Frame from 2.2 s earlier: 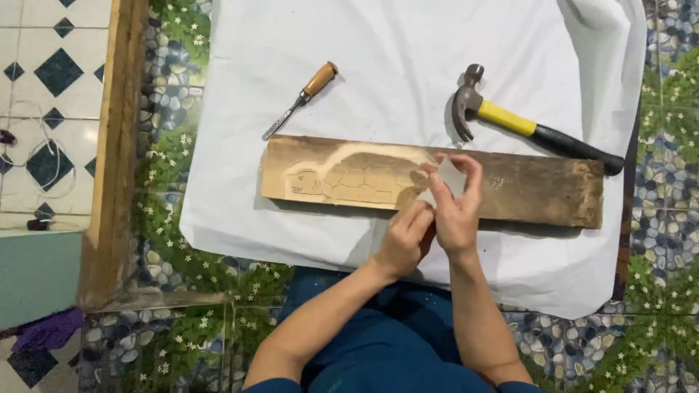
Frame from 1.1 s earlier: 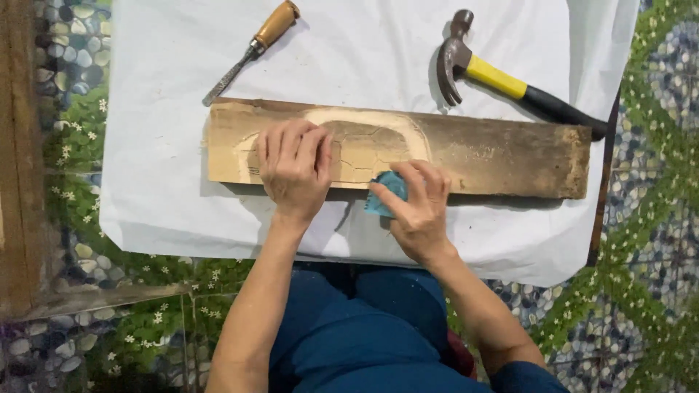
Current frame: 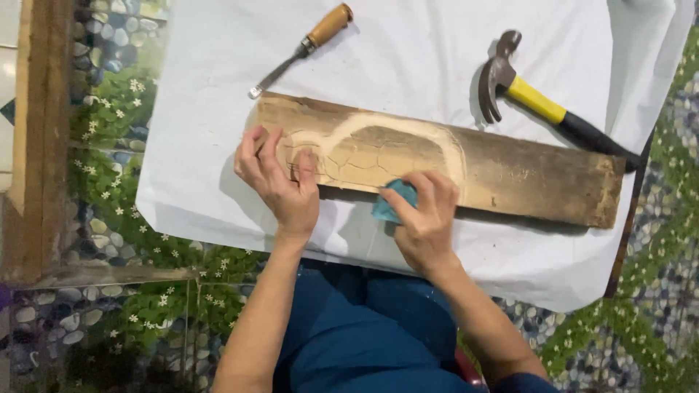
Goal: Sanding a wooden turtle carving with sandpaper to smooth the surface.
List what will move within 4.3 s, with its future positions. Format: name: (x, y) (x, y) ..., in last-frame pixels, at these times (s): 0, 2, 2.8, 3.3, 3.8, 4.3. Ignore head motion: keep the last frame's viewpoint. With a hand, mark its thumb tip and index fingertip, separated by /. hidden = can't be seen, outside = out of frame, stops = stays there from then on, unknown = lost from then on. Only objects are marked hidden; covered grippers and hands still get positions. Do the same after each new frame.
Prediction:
blue-backed sandpaper piece: (395, 201) (476, 175) (451, 146) (465, 188) (459, 206) (435, 199)
right hand: (410, 206)/(384, 193) (485, 176)/(466, 168) (446, 151)/(445, 146) (475, 186)/(455, 182) (469, 204)/(443, 199) (441, 196)/(417, 195)

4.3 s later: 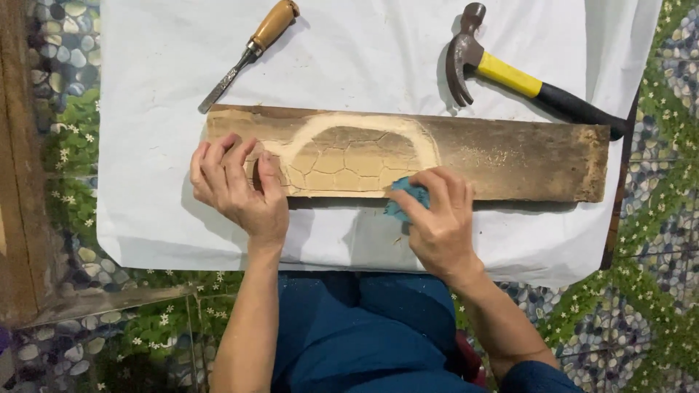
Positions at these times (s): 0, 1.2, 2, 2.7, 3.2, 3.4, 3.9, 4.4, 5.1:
blue-backed sandpaper piece: (407, 199) (380, 197) (398, 197) (351, 204) (359, 209) (335, 208) (331, 203) (348, 208) (368, 204)
right hand: (413, 196)/(389, 196) (369, 200)/(365, 199) (398, 192)/(380, 191) (357, 202)/(339, 203) (369, 204)/(347, 204) (345, 202)/(324, 204) (337, 198)/(321, 201) (366, 203)/(339, 201) (383, 203)/(357, 201)

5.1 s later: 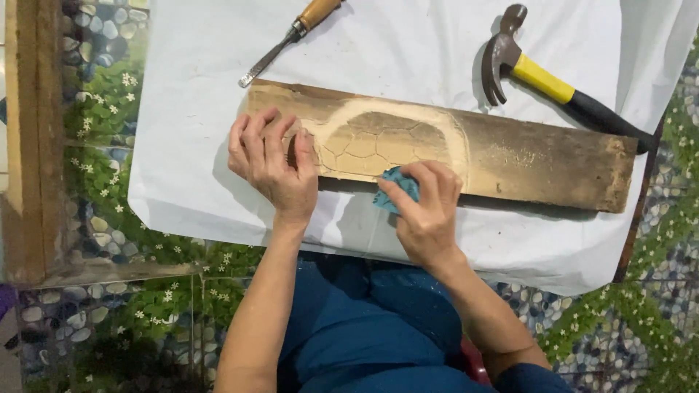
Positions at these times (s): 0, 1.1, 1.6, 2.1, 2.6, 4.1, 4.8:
blue-backed sandpaper piece: (396, 189) (459, 196) (473, 197) (455, 201) (476, 206) (438, 192) (412, 188)
right hand: (412, 189)/(385, 185) (467, 198)/(444, 189) (481, 199)/(458, 189) (452, 196)/(441, 193) (467, 202)/(457, 198) (439, 191)/(423, 191) (419, 188)/(397, 181)

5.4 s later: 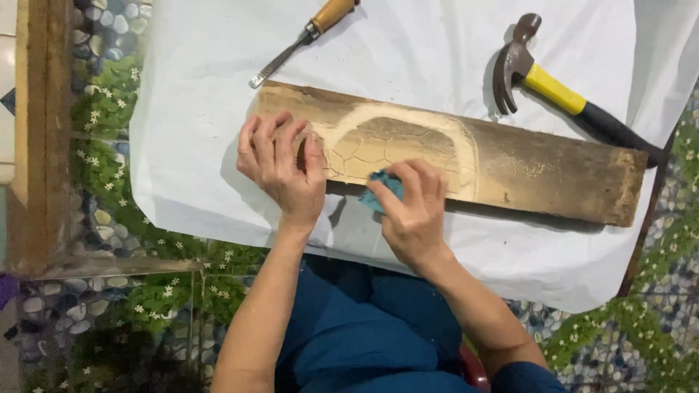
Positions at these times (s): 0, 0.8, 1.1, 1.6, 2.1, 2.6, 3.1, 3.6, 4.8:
blue-backed sandpaper piece: (381, 191) (486, 206) (468, 203) (467, 202) (489, 199) (470, 206) (474, 201) (494, 197) (493, 194)
right hand: (396, 186)/(369, 185) (486, 207)/(470, 196) (475, 201)/(457, 196) (477, 200)/(453, 198) (496, 197)/(477, 193) (476, 202)/(458, 200) (484, 196)/(464, 194) (498, 194)/(481, 190) (492, 189)/(476, 189)

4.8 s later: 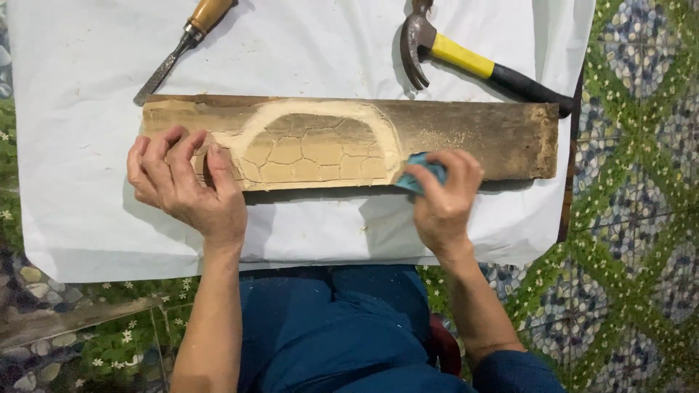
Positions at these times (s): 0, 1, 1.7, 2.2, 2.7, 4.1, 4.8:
blue-backed sandpaper piece: (419, 175) (405, 175) (404, 155) (415, 154) (403, 146) (411, 168) (411, 164)
right hand: (417, 170)/(403, 173) (411, 171)/(397, 173) (399, 155)/(391, 156) (402, 156)/(398, 156) (391, 158)/(393, 152) (404, 164)/(407, 156) (400, 164)/(407, 154)

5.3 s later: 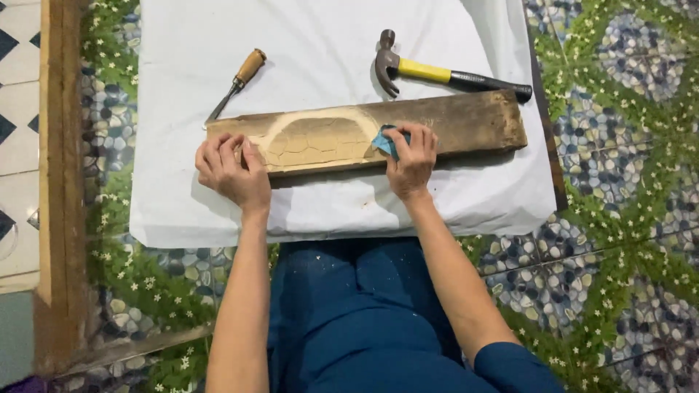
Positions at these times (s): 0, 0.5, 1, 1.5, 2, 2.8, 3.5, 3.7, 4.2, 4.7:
blue-backed sandpaper piece: (389, 141) (389, 142) (388, 140) (394, 146) (391, 152) stops
left hand: (246, 144)/(241, 143) (247, 142)/(242, 142) (245, 142)/(240, 142) (248, 137)/(242, 137) (245, 128)/(244, 131) stops
right hand: (379, 142)/(384, 135) (384, 141)/(383, 134) (380, 140)/(384, 135) (393, 145)/(382, 146) (383, 152)/(381, 147) (383, 154)/(377, 149) (397, 152)/(380, 146) (396, 156)/(378, 147) (393, 154)/(378, 148) (388, 156)/(380, 148)

